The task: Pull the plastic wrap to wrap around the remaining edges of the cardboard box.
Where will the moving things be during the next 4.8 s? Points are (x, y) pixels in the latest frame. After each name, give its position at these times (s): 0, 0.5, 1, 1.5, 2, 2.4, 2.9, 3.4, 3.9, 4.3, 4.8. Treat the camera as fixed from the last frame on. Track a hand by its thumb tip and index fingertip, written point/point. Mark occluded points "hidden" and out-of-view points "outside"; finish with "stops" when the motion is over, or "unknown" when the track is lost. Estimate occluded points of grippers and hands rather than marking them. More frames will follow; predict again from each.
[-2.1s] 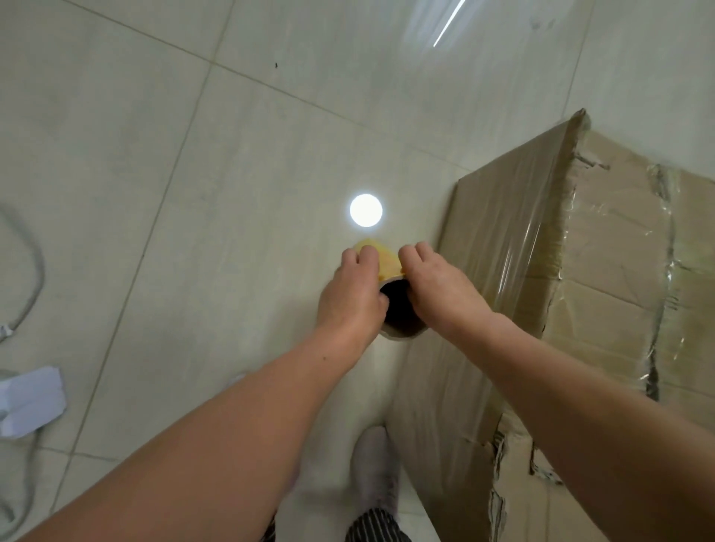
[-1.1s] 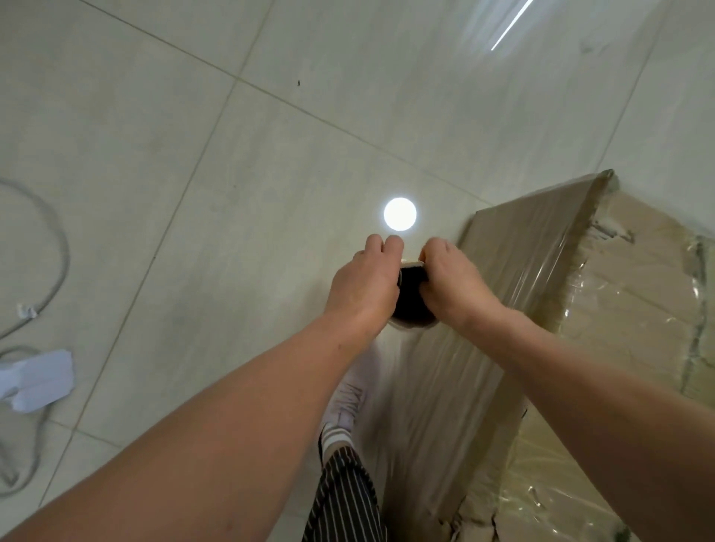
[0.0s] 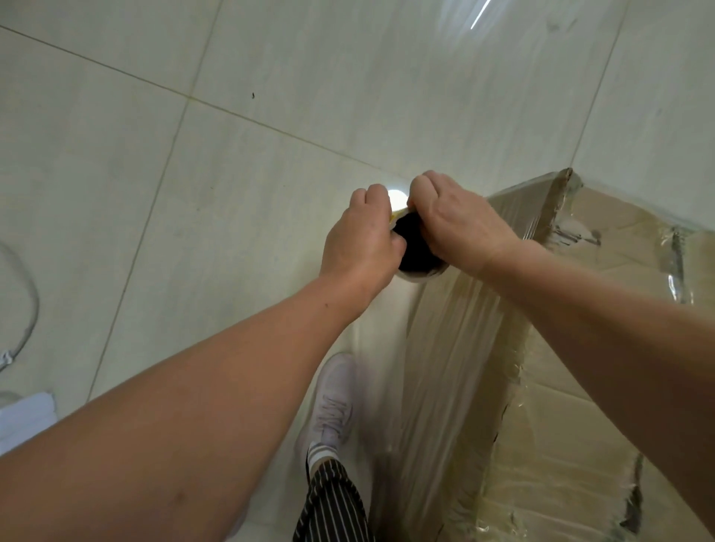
yellow roll of plastic wrap: (413, 241) (410, 250) (449, 209) (426, 207) (443, 182) (456, 175) (453, 156) (480, 132) (479, 133) (546, 96) (570, 104)
left hand: (387, 228)/(384, 211) (381, 224)/(380, 203) (427, 187)/(424, 173) (399, 187)/(399, 173) (417, 157)/(425, 141) (431, 145)/(433, 130) (428, 118)/(441, 105) (460, 108)/(457, 94) (459, 99)/(457, 88) (520, 66)/(527, 47) (552, 68)/(553, 56)
right hand: (428, 216)/(419, 205) (425, 250)/(437, 233) (464, 180)/(460, 170) (440, 216)/(459, 212) (464, 164)/(453, 154) (478, 166)/(484, 158) (479, 157)/(478, 154) (500, 107)/(491, 105) (502, 146)/(503, 148) (565, 74)/(553, 82) (593, 90)/(585, 91)

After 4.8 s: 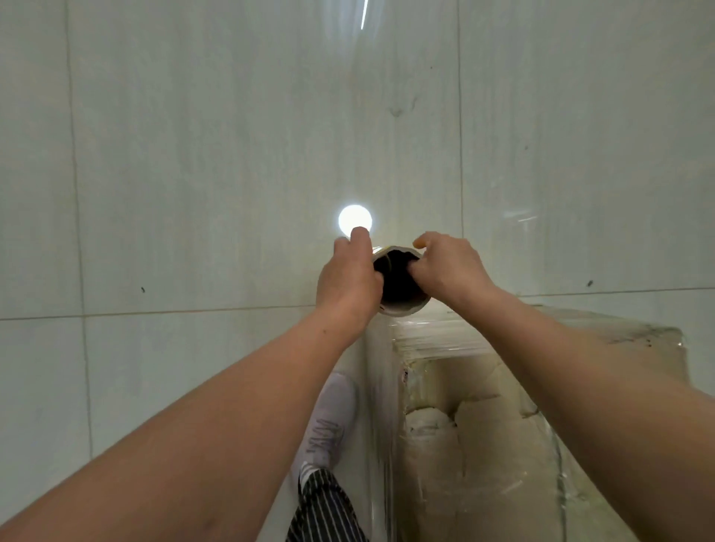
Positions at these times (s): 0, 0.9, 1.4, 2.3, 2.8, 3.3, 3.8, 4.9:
yellow roll of plastic wrap: (399, 279) (453, 264) (463, 259) (510, 245) (510, 255) (538, 241) (571, 257) (604, 249)
left hand: (365, 267)/(365, 249) (424, 242)/(424, 228) (436, 235)/(436, 220) (495, 213)/(503, 203) (505, 224)/(512, 214) (546, 207)/(555, 198) (580, 222)/(585, 216) (619, 216)/(628, 207)
right hand: (415, 257)/(415, 243) (475, 269)/(465, 271) (485, 245)/(478, 235) (529, 231)/(518, 223) (522, 274)/(515, 276) (558, 253)/(545, 254) (586, 266)/(581, 268) (605, 263)/(590, 272)

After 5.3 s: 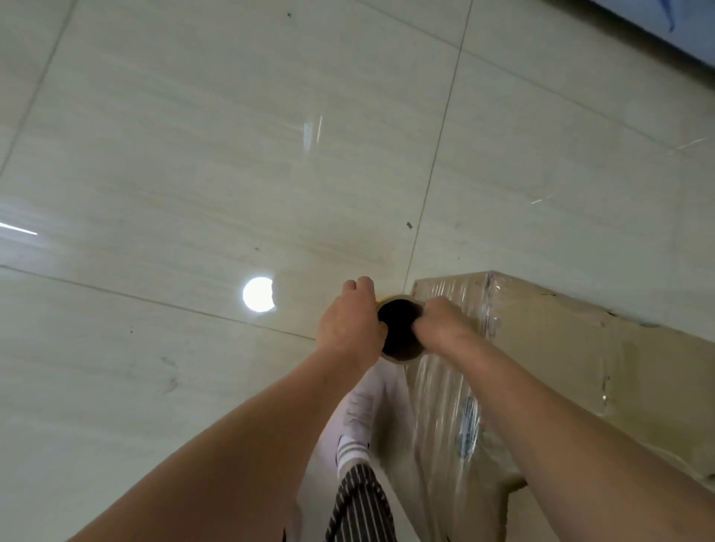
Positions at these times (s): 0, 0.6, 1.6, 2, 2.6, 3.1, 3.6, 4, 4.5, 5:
yellow roll of plastic wrap: (398, 327) (428, 263) (489, 231) (487, 234) (521, 211) (540, 213) (560, 209) (552, 205) (563, 211) (612, 247)
left hand: (374, 316)/(369, 294) (418, 264)/(405, 247) (473, 224)/(462, 208) (476, 208)/(468, 193) (515, 192)/(510, 179) (542, 192)/(543, 179) (563, 196)/(555, 180) (560, 190)/(552, 173) (571, 195)/(565, 180) (617, 231)/(613, 218)
right hand: (422, 324)/(419, 325) (449, 244)/(446, 250) (503, 217)/(496, 219) (505, 240)/(493, 243) (540, 210)/(533, 215) (553, 221)/(544, 225) (576, 220)/(569, 226) (567, 228)/(554, 239) (576, 235)/(562, 240) (627, 255)/(619, 260)

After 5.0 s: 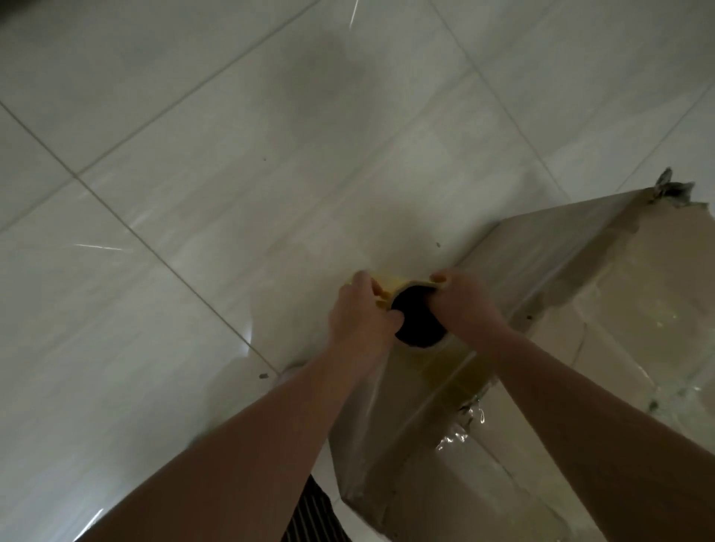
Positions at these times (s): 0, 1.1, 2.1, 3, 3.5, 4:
yellow roll of plastic wrap: (409, 307) (446, 275) (486, 227) (513, 202) (549, 181) (545, 179)
left hand: (395, 309)/(380, 288) (433, 265)/(426, 250) (490, 219)/(476, 196) (513, 187)/(507, 168) (546, 172)/(543, 150) (547, 168)/(542, 151)
right hand: (428, 290)/(430, 277) (470, 272)/(469, 278) (511, 231)/(507, 232) (538, 202)/(523, 204) (562, 175)/(550, 175) (550, 205)/(537, 210)

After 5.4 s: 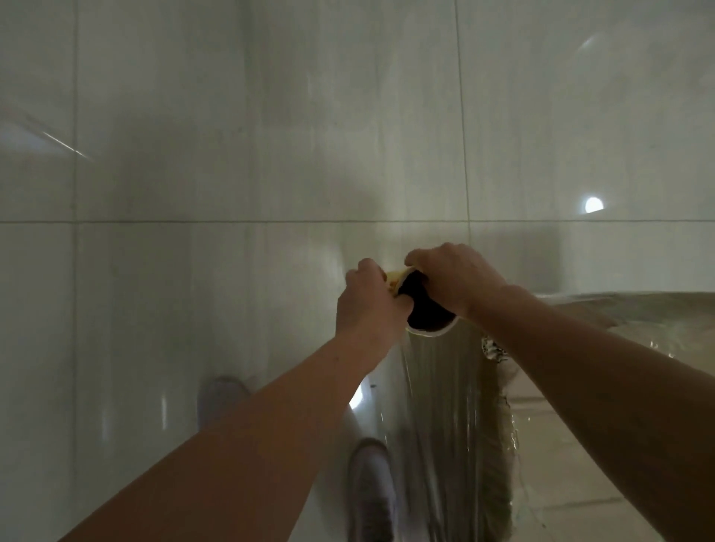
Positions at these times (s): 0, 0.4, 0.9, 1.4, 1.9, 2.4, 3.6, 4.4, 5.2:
yellow roll of plastic wrap: (414, 295) (407, 298) (403, 295) (415, 287) (469, 250) (473, 248) (532, 203) (590, 188) (607, 195)
left hand: (402, 290)/(383, 272) (395, 292)/(380, 275) (394, 297)/(377, 272) (407, 288)/(392, 265) (466, 251)/(448, 233) (470, 239)/(458, 217) (540, 207)/(523, 183) (610, 194)/(587, 169) (620, 178)/(602, 168)
right hand: (419, 270)/(413, 261) (433, 302)/(433, 308) (435, 285)/(432, 291) (445, 270)/(437, 273) (489, 219)/(477, 217) (508, 235)/(493, 238) (571, 183)/(555, 161) (639, 177)/(617, 156) (650, 199)/(635, 195)

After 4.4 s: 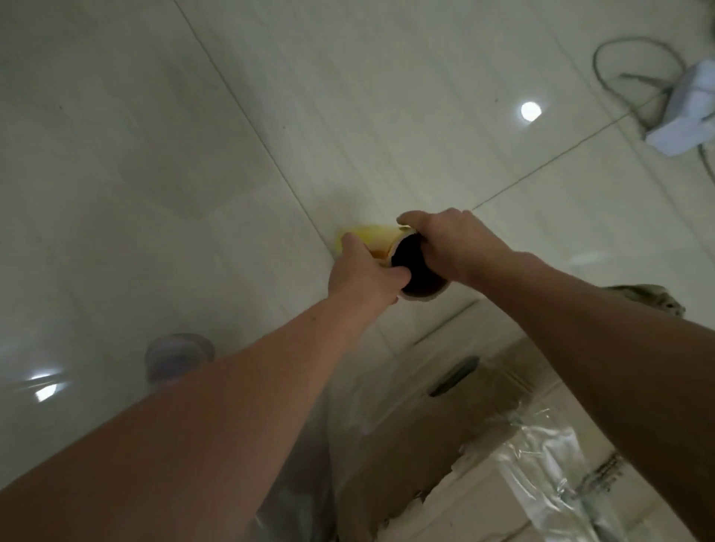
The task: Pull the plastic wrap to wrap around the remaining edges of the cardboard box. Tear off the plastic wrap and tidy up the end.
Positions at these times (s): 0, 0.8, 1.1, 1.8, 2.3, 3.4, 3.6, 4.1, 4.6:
yellow roll of plastic wrap: (397, 255) (422, 247) (446, 263) (486, 225) (484, 229) (463, 227) stops
left hand: (405, 270)/(375, 249) (413, 239)/(396, 230) (436, 252)/(439, 231) (481, 200)/(500, 187) (490, 201)/(499, 185) (413, 271)/(434, 274) (426, 282)/(454, 284) (445, 285)/(452, 289) (444, 290)/(446, 291)
right hand: (427, 233)/(402, 212) (456, 242)/(448, 233) (476, 257)/(473, 244) (518, 227)/(508, 223) (508, 218)/(514, 221) (450, 307)/(454, 312) (443, 292)/(434, 306) (438, 298)/(438, 304) (445, 296)/(440, 306)

